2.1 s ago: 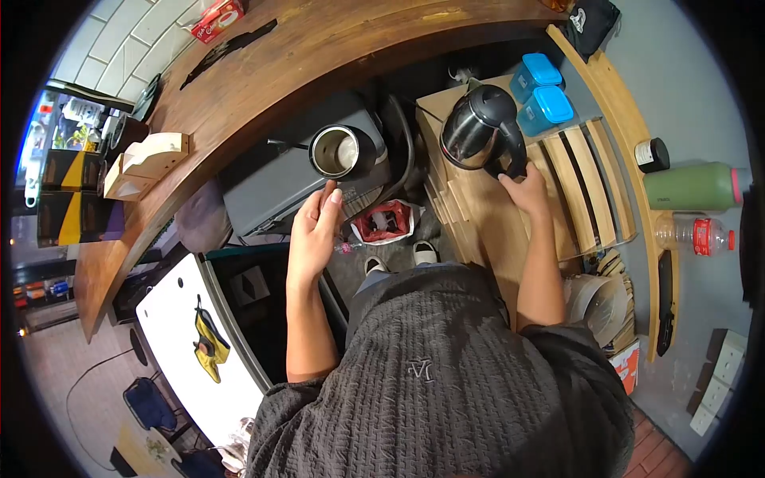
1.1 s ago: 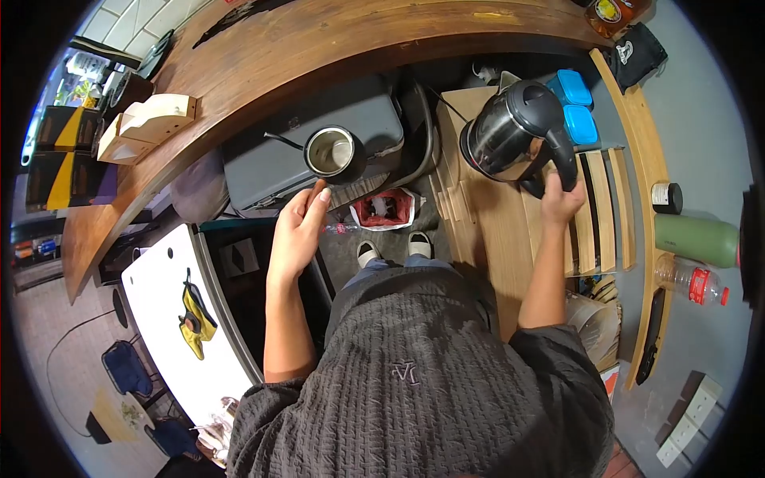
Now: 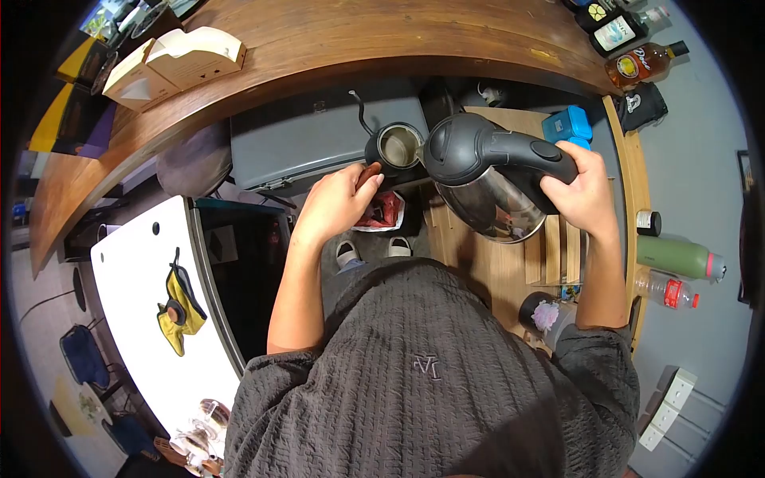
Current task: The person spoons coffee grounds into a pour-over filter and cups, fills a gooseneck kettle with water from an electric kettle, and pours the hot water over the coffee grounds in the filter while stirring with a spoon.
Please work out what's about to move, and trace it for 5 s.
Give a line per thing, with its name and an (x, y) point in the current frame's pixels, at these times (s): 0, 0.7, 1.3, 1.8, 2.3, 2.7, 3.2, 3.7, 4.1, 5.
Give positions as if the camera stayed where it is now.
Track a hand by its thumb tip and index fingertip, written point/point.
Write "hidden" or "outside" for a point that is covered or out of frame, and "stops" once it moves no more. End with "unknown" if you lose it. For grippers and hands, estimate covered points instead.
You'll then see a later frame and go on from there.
steel and black electric kettle: (488, 176) (487, 181) (491, 187) (495, 190) (496, 194) (493, 196) (489, 196) (488, 195) (488, 196) (494, 200)
black gooseneck kettle with wooden handle: (397, 148) (390, 154) (389, 161) (389, 164) (393, 164) (397, 164) (401, 166) (401, 166) (405, 168) (416, 167)
left hand: (377, 177)/(360, 188) (373, 183)/(355, 194) (374, 186)/(358, 194) (374, 190)/(357, 199) (379, 190)/(362, 198) (382, 192)/(365, 202) (385, 195)/(367, 204) (385, 195)/(368, 202) (388, 197)/(372, 201) (400, 193)/(385, 202)
right hand: (547, 177)/(542, 161) (545, 175)/(539, 156) (550, 182)/(544, 164) (557, 187)/(550, 166) (551, 187)/(547, 169) (545, 188)/(541, 171) (537, 185)/(536, 170) (532, 183)/(533, 167) (531, 184)/(533, 169) (543, 196)/(539, 181)

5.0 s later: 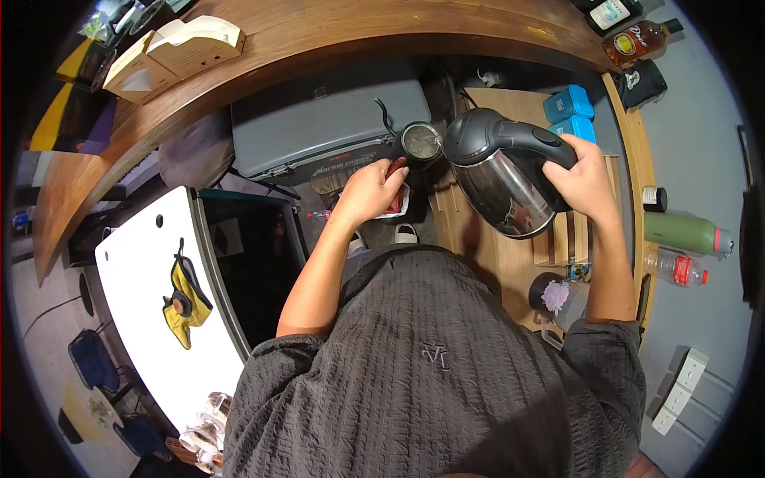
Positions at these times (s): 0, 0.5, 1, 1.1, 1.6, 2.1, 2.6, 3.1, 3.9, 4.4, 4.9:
steel and black electric kettle: (500, 171) (534, 166) (537, 135) (532, 133) (527, 131) (524, 133) (523, 135) (523, 135) hidden hidden hidden
black gooseneck kettle with wooden handle: (420, 143) (443, 130) (430, 126) (429, 126) (429, 126) (433, 125) (393, 137) (235, 278) (192, 365) (189, 359) (192, 365)
black kettle lid with wooden knob: (179, 305) (179, 305) (179, 305) (179, 305) (179, 305) (179, 305) (179, 305) (179, 305) (179, 306) (169, 312) (182, 360)
left hand: (405, 170)/(389, 180) (425, 157)/(409, 166) (414, 153)/(401, 165) (416, 156)/(401, 169) (418, 155)/(407, 168) (422, 153)/(414, 158) (387, 173)/(383, 192) (254, 311)/(263, 320) (212, 374)/(225, 374) (208, 364)/(220, 364) (220, 401)/(231, 389)
right hand: (548, 165)/(544, 150) (581, 189)/(580, 178) (562, 166)/(563, 164) (555, 161)/(557, 160) (548, 158)/(551, 159) (543, 163)/(543, 166) (553, 153)/(564, 153) (346, 157)/(351, 152) (179, 316)/(175, 303) (167, 318)/(163, 310) (179, 362)/(176, 366)

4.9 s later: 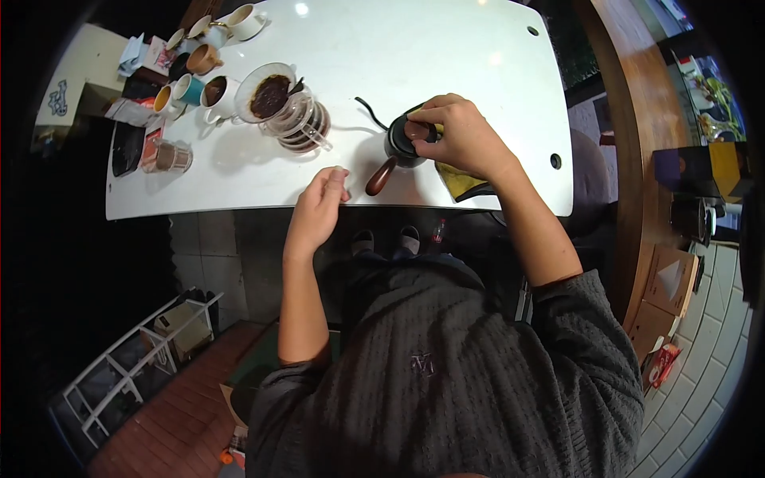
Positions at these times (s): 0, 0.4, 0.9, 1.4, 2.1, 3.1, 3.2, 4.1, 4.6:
black gooseneck kettle with wooden handle: (406, 143) (406, 143) (406, 143) (395, 139) (412, 68) (330, 27) (325, 28) (380, 38) (363, 24)
left hand: (339, 171)/(344, 179) (288, 178)/(309, 184) (243, 160)/(264, 173) (221, 126)/(231, 135) (229, 117)/(242, 115) (211, 119)/(228, 123) (211, 119)/(227, 122) (223, 108)/(242, 113) (215, 113)/(232, 119)
right hand: (425, 141)/(419, 129) (419, 141)/(413, 129) (436, 171)/(445, 182) (388, 164)/(377, 173) (429, 107)/(411, 113) (342, 52)/(345, 80) (338, 55)/(343, 83) (400, 77)/(394, 103) (377, 50)/(377, 80)

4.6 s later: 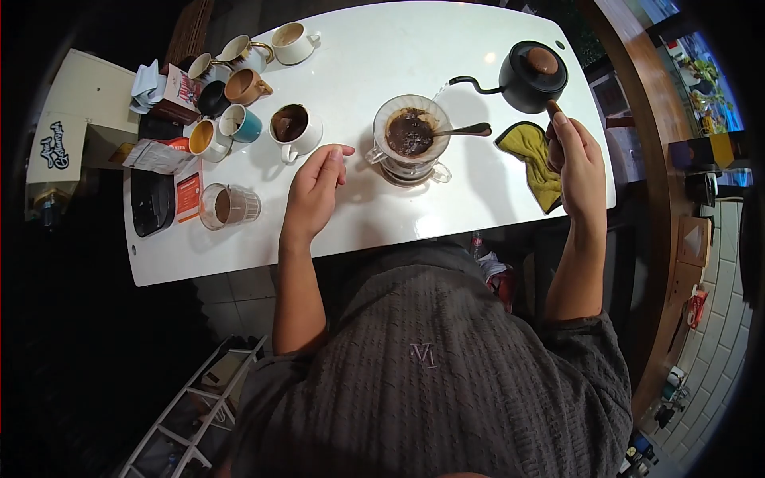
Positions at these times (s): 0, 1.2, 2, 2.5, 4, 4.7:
black gooseneck kettle with wooden handle: (531, 79) (522, 94) (504, 62) (516, 86) (485, 107) (483, 106)
left hand: (338, 150)/(351, 156) (341, 151)/(356, 155) (337, 153)/(351, 157) (342, 153)/(358, 156) (376, 147)/(385, 165) (375, 149)/(383, 166)
right hand: (559, 114)/(544, 133) (556, 137)/(545, 153) (535, 96)/(521, 115) (554, 124)/(543, 140) (499, 126)/(492, 138) (462, 131)/(459, 123)

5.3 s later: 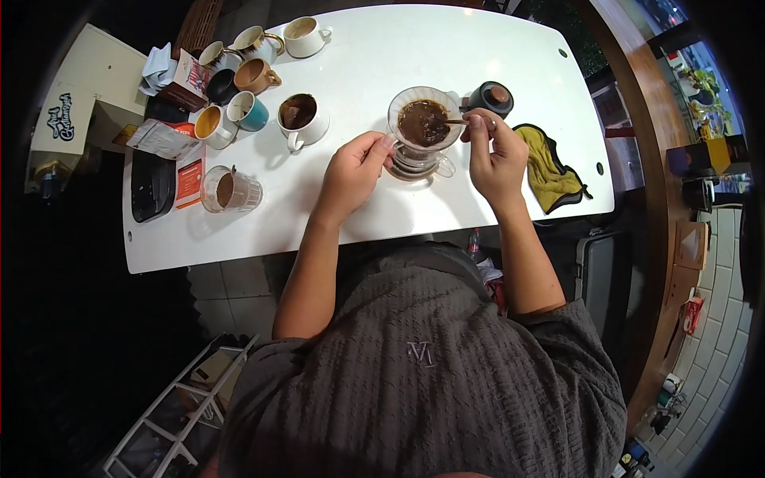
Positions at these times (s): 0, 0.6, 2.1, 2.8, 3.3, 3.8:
right hand: (472, 119)/(468, 117) (489, 117)/(475, 122) (468, 127)/(468, 120) (481, 125)/(475, 124) (456, 129)/(456, 123) (459, 119)/(457, 111)

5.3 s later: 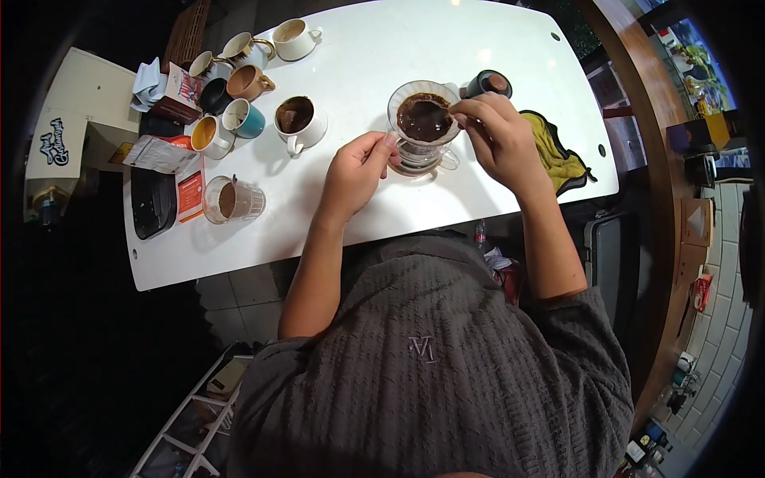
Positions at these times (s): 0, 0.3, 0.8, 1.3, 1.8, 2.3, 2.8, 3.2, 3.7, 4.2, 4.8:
metal spoon: (447, 110) (456, 111) (463, 113) (452, 106) (466, 115) (445, 124) (451, 112) (451, 123) (446, 122) (450, 109) (462, 118)
right hand: (459, 122)/(458, 113) (464, 103)/(465, 101) (491, 106)/(480, 107) (458, 113)/(460, 105) (483, 107)/(476, 109) (463, 129)/(460, 121) (470, 118)/(466, 109) (463, 118)/(464, 117) (459, 126)/(459, 118) (467, 112)/(464, 106) (482, 117)/(474, 114)

